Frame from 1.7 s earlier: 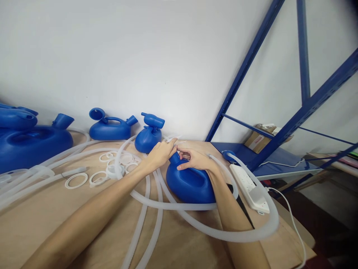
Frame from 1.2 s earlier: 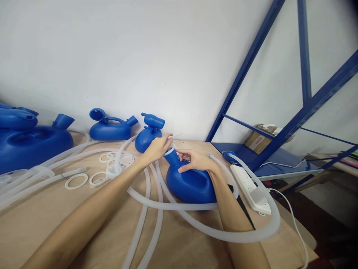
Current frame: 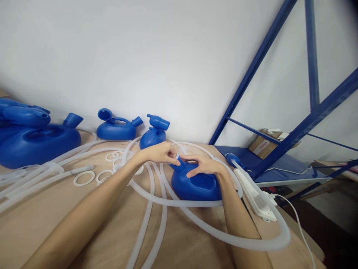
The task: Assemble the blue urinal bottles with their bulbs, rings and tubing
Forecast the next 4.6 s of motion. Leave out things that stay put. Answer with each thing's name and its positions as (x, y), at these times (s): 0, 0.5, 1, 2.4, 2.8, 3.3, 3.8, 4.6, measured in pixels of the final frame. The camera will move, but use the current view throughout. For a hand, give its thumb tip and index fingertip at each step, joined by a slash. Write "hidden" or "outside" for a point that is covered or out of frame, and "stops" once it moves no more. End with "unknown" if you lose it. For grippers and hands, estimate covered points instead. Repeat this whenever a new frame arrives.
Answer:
blue urinal bottle: (196, 183) (193, 183) (184, 183) (180, 175) stops
blue bulb with hook: (232, 158) (232, 158) (232, 158) hidden (168, 119) (194, 141) hidden (170, 153)
translucent corrugated tube: (242, 243) (242, 243) (242, 243) hidden (227, 258) (195, 258) (192, 259) (294, 207)
white plastic ring: (177, 157) hidden hidden (22, 227) stops
right hand: (186, 179)/(176, 157) (188, 186)/(174, 165) (175, 173)/(170, 153) unknown

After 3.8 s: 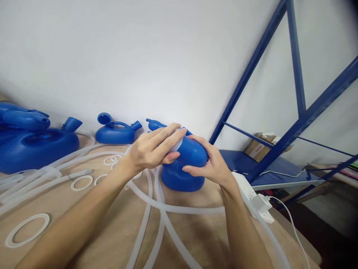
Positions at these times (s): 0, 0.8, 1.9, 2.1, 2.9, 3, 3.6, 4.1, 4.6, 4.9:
blue bulb with hook: (190, 152) (173, 157) (175, 149) (185, 156) (163, 147) (163, 145) (158, 136) (159, 133) (160, 135) (165, 136)
translucent corrugated tube: (190, 260) (283, 206) (270, 213) (276, 207) (259, 225) (261, 227) (271, 234) (228, 254) (215, 258) (216, 258)
translucent round cap: (177, 143) hidden (50, 204) stops
white plastic ring: hidden (151, 158) (158, 142) (161, 151) hidden hidden hidden hidden hidden hidden
left hand: (179, 157)/(190, 129) (171, 141)/(170, 141) (162, 153)/(149, 157) (164, 164)/(152, 164) (152, 160)/(157, 134) (159, 159)/(163, 130) (157, 148)/(155, 125) (154, 121)/(141, 130) (160, 118)/(152, 127) (163, 118)/(155, 127)
right hand: (179, 168)/(183, 137) (176, 166)/(171, 145) (171, 160)/(175, 136) (181, 165)/(181, 141) (167, 164)/(170, 130) (169, 164)/(175, 128) (184, 146)/(181, 146) (197, 145)/(187, 144) (174, 158)/(178, 131) (183, 149)/(181, 130)

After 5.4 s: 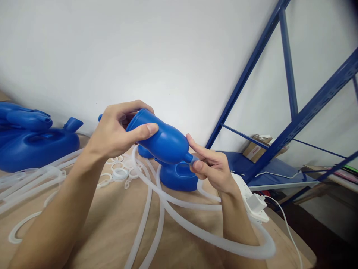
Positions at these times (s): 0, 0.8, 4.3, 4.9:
blue urinal bottle: (179, 176) (179, 176) (107, 97) (101, 81)
blue bulb with hook: (162, 139) hidden (91, 73) (75, 53)
translucent corrugated tube: (224, 244) (200, 252) hidden (83, 208)
right hand: (194, 164)/(183, 137) (198, 158)/(197, 146) unknown

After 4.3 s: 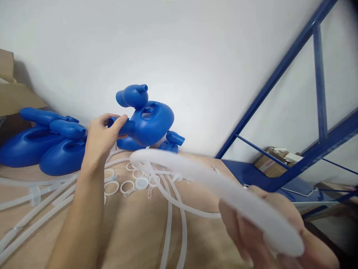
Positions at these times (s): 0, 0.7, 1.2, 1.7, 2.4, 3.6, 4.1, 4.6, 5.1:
blue urinal bottle: (150, 123) (150, 113) (148, 109) (153, 129) (197, 168) (200, 170) stops
blue bulb with hook: (133, 96) (125, 82) (133, 68) (151, 98) (212, 152) (207, 155) stops
translucent corrugated tube: hidden (123, 222) (93, 245) outside stops
blue urinal bottle: (63, 157) (63, 157) (63, 157) (63, 157) (63, 157) (63, 157) (63, 157) (75, 152) (92, 210)
blue bulb with hook: (68, 129) (68, 129) (68, 129) (68, 129) (68, 129) (68, 129) (68, 129) (78, 127) (116, 161)
left hand: (128, 115)/(127, 118) (123, 110)/(122, 112) (122, 95)/(117, 96) (136, 114)/(132, 114) (203, 157)/(196, 156) (54, 169)/(66, 155) (17, 166)/(25, 160) (75, 138)/(71, 133) (106, 183)/(100, 180)

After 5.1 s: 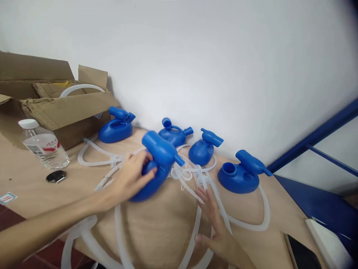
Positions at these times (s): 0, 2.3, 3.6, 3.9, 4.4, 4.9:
blue urinal bottle: (147, 179) (175, 208) (171, 191) (169, 192) (173, 192) (173, 192)
blue bulb with hook: (162, 149) (181, 194) (184, 196) (183, 218) (191, 219) (205, 167)
white plastic ring: hidden (162, 165) (157, 180) (158, 178) (152, 175) (152, 175)
left hand: (153, 164)/(150, 161) (163, 169)/(171, 158) (162, 187)/(174, 180) (164, 187)/(173, 179) (165, 163)/(169, 161) (170, 153)/(169, 152)
right hand: (197, 238)/(205, 190) (198, 195)/(185, 179) (203, 185)/(189, 178) (196, 267)/(184, 193) (199, 237)/(185, 188) (203, 172)/(203, 160)

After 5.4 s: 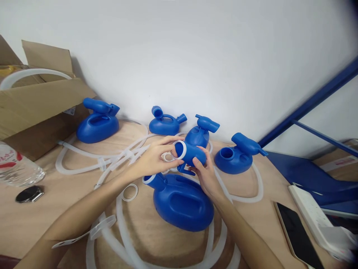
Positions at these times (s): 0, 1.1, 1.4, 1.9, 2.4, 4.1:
blue urinal bottle: (183, 203) (183, 203) (183, 203) (190, 219) (186, 213) (186, 217)
blue bulb with hook: (191, 154) (194, 164) (178, 182) (198, 193) (196, 186) (192, 182)
white plastic ring: (149, 179) hidden hidden (150, 175) (155, 162) (155, 163)
white plastic ring: (180, 149) (175, 164) (163, 186) hidden hidden (188, 197)
translucent tube with cap: (103, 226) (103, 226) (103, 226) (103, 226) (103, 226) (78, 186)
left hand: (183, 161)/(174, 160) (182, 179)/(193, 153) (175, 208)/(182, 172) (190, 216)/(210, 215) (194, 225)/(213, 218) (93, 218)/(98, 198)
right hand: (191, 156)/(196, 148) (195, 174)/(201, 146) (187, 207)/(196, 159) (189, 203)/(216, 172) (188, 198)/(204, 178) (187, 196)/(200, 167)

